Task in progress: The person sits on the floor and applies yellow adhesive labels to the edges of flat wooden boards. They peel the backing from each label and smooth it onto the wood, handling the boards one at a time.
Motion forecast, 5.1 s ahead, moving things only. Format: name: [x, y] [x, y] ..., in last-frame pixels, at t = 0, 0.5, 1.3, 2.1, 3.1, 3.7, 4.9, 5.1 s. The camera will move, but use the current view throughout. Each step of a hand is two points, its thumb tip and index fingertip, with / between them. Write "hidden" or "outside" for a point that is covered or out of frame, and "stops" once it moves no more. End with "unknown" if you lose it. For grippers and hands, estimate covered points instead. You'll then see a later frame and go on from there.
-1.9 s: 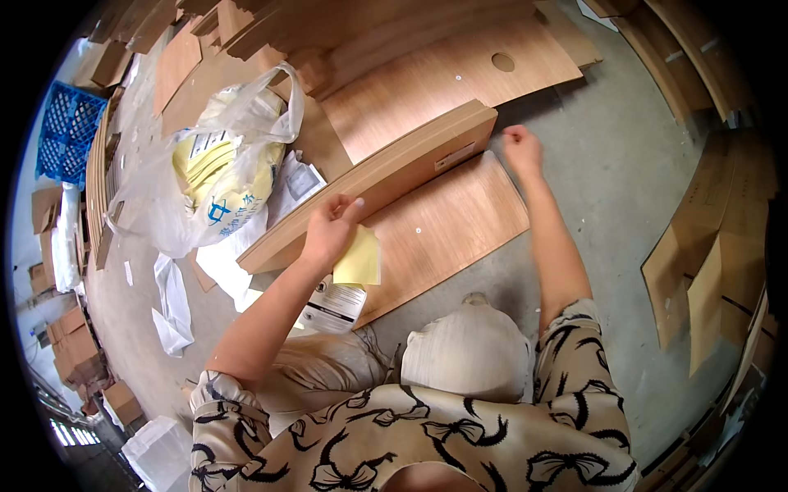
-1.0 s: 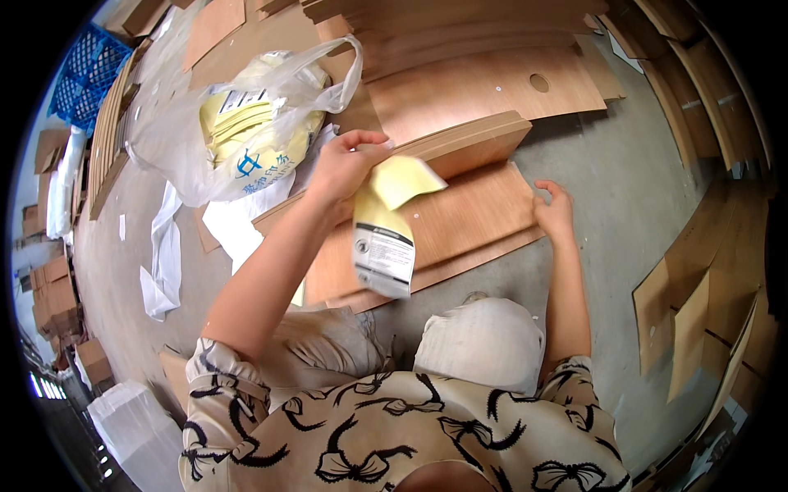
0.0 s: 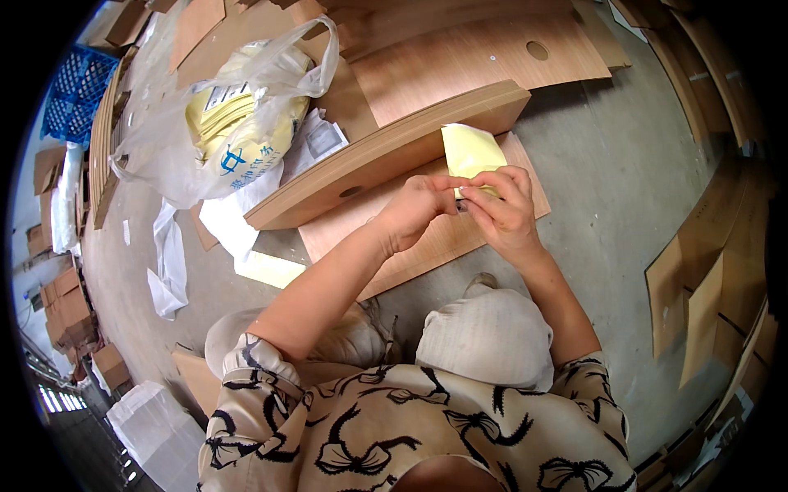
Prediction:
label strip with yellow backing: [472, 166] [415, 208] [462, 205] [450, 225] [335, 262] [382, 235] [445, 220] [443, 216]
wooden board with hole: [394, 161] [394, 161] [394, 161] [394, 161] [397, 164] [435, 189] [427, 217] [427, 217]
white warning label: [463, 205] [494, 192] [492, 137] [479, 134] [489, 135] hidden hidden hidden
left hand: [457, 204]/[471, 188] [388, 208]/[394, 207] [470, 150]/[466, 150] [472, 177]/[469, 172] [367, 218]/[371, 165] [400, 167]/[396, 174] [437, 203]/[459, 192] [435, 191]/[456, 192]
right hand: [472, 205]/[470, 193] [504, 183]/[507, 175] [507, 161]/[507, 154] [488, 137]/[488, 135] [519, 103]/[527, 100] [541, 147]/[554, 133] [459, 207]/[457, 197] [460, 213]/[459, 207]

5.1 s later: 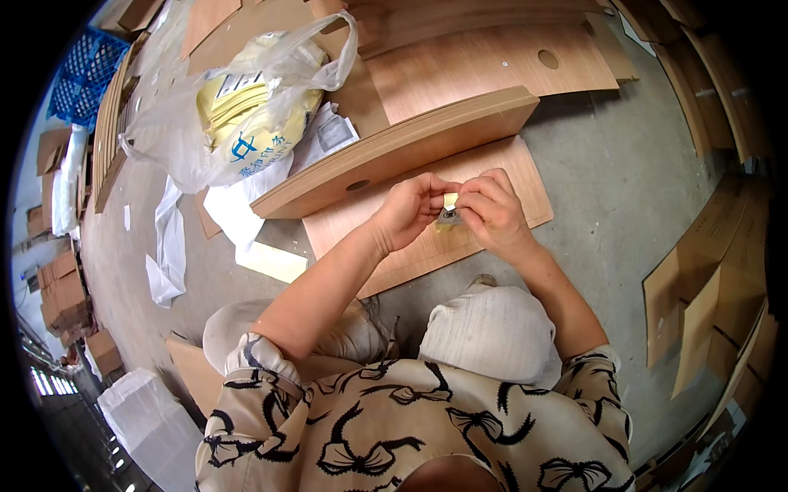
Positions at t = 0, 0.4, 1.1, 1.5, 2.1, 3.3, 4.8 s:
label strip with yellow backing: [449, 214] [457, 265] [419, 311] stops
white warning label: [449, 216] [514, 186] [493, 168] [484, 144] [484, 147] [488, 141] [498, 134]
left hand: [442, 189]/[462, 192] [434, 276]/[442, 269] [474, 175]/[469, 170] [470, 149]/[466, 149] [469, 146]/[465, 148] [471, 145]/[466, 145] [238, 107]/[240, 103]
right hand: [465, 212]/[465, 206] [523, 180]/[527, 170] [503, 161]/[508, 142] [502, 137]/[507, 134] [502, 137]/[508, 138] [493, 157]/[492, 155] [508, 227]/[510, 217]

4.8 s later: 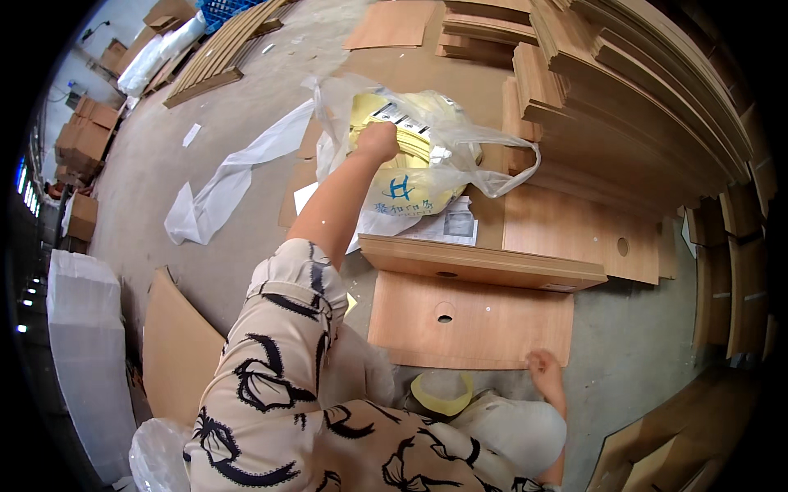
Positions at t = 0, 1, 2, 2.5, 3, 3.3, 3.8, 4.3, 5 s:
label strip with yellow backing: [400, 118] [388, 120] [481, 273] [510, 325] [538, 330] [537, 335] [535, 337] [515, 359] [518, 350]
wooden board with hole: [478, 272] [478, 272] [496, 302] [486, 333] [517, 355] stops
white warning label: hidden hidden [482, 266] [519, 314] [549, 314] [555, 316] [545, 324] [525, 343] [527, 333]
white warning label: hidden hidden hidden [496, 344] [526, 345] [529, 346] hidden hidden hidden
left hand: [386, 140]/[387, 136] [345, 106]/[335, 103] [463, 245]/[464, 229] [520, 292]/[516, 294] [539, 313]/[547, 281] [525, 336]/[544, 310] [523, 342]/[560, 316] [518, 348]/[556, 313] [514, 345]/[539, 314]
right hand: [530, 360]/[534, 353] [554, 361]/[554, 361] [591, 309]/[590, 305] [562, 347]/[567, 344] [545, 335]/[541, 325] [555, 335]/[555, 327] [538, 346]/[543, 341] [531, 350]/[534, 348] [528, 351]/[533, 342]

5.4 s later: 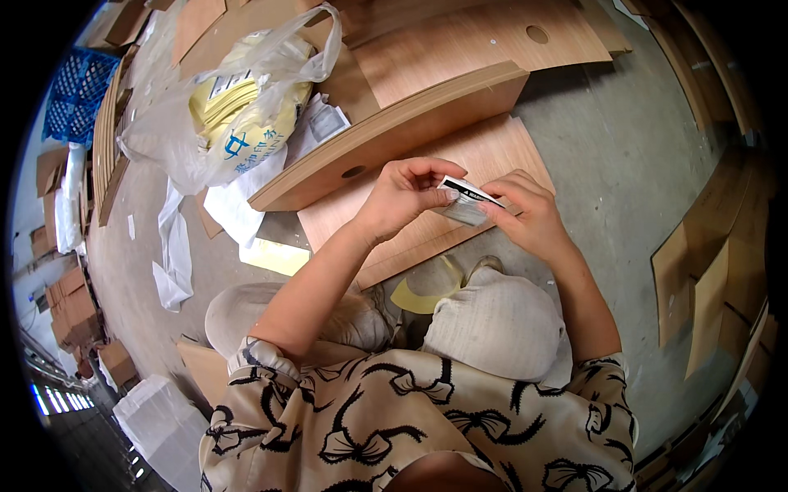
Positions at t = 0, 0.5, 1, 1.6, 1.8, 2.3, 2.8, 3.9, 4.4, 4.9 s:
label strip with yellow backing: [467, 202] [465, 201] [466, 203] [460, 228] [463, 229] [468, 229] [446, 264] [453, 189] [455, 192] [404, 239]
white warning label: [468, 199] [468, 202] [464, 198] [459, 228] [462, 229] [467, 230] [481, 156] [485, 111] stops
white warning label: hidden hidden hidden hidden hidden hidden [466, 260] [471, 183] [468, 186] [405, 246]
white warning label: hidden hidden hidden hidden hidden hidden [431, 278] [446, 197] [447, 208] [403, 227]
left hand: [451, 197]/[461, 176] [454, 192]/[459, 179] [456, 200]/[461, 188] [461, 212]/[469, 173] [457, 214]/[468, 171] [459, 217]/[472, 165] [460, 244]/[475, 186] [471, 161]/[469, 120] [462, 166]/[459, 122] [399, 228]/[413, 199]
right hand: [487, 207]/[489, 192] [482, 205]/[484, 186] [487, 205]/[492, 196] [466, 200]/[466, 190] [470, 203]/[473, 197] [476, 188]/[475, 188] [490, 176]/[489, 168] [494, 115]/[495, 107] [488, 125]/[493, 124] [449, 143]/[453, 140]

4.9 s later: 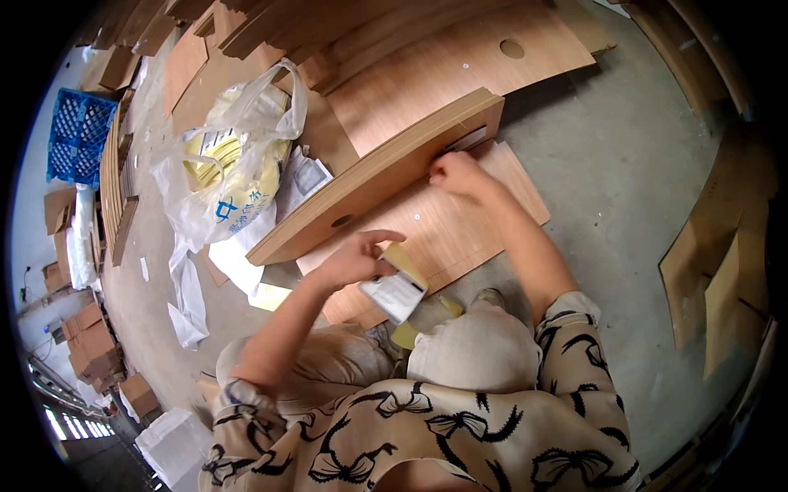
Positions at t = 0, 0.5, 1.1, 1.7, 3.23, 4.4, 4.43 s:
label strip with yellow backing: [396, 285] [338, 277] [357, 250] [420, 213] [430, 238] [381, 271] [377, 274]
wooden board with hole: [382, 184] [384, 182] [440, 217] [426, 243] stops
white warning label: [398, 292] [337, 285] [358, 245] [420, 217] [452, 151] [461, 142] [461, 142]
white warning label: [393, 275] [328, 313] [353, 288] hidden hidden hidden hidden
left hand: [390, 275]/[403, 244] [323, 271]/[336, 245] [336, 240]/[349, 208] [415, 221]/[430, 190] [449, 178]/[447, 157] [390, 217]/[394, 206] [387, 220]/[392, 209]
right hand: [437, 179]/[442, 174] [500, 99]/[503, 100] [532, 177]/[538, 169] [439, 208]/[429, 192] [463, 147]/[462, 141] [516, 104]/[514, 100] [507, 104]/[507, 99]

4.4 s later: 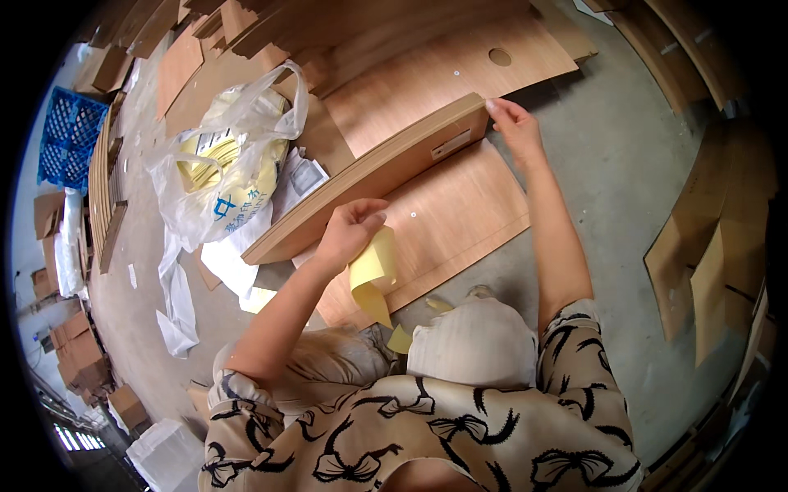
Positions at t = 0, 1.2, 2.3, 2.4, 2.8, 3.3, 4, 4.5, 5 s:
label strip with yellow backing: [373, 271] [433, 219] [400, 231] [387, 236] [418, 224] [430, 208] [429, 208] [387, 253] [367, 248]
wooden board with hole: [376, 186] [415, 251] stops
white warning label: hidden [427, 230] [402, 240] [420, 218] [443, 161] [473, 149] [448, 150] [453, 143] [453, 143]
left hand: [383, 218]/[387, 207] [424, 215]/[431, 186] [396, 211]/[405, 213] [378, 226]/[384, 217] [424, 187]/[419, 181] [443, 161]/[439, 159] [438, 158]/[429, 159] [385, 211]/[381, 217] [352, 194]/[363, 206]
right hand: [496, 107]/[496, 103] [456, 201]/[447, 198] [433, 234]/[432, 226] [444, 213]/[445, 204] [454, 160]/[449, 157] [493, 160]/[498, 150] [453, 152]/[454, 148] [415, 179]/[416, 179] [497, 108]/[500, 105]

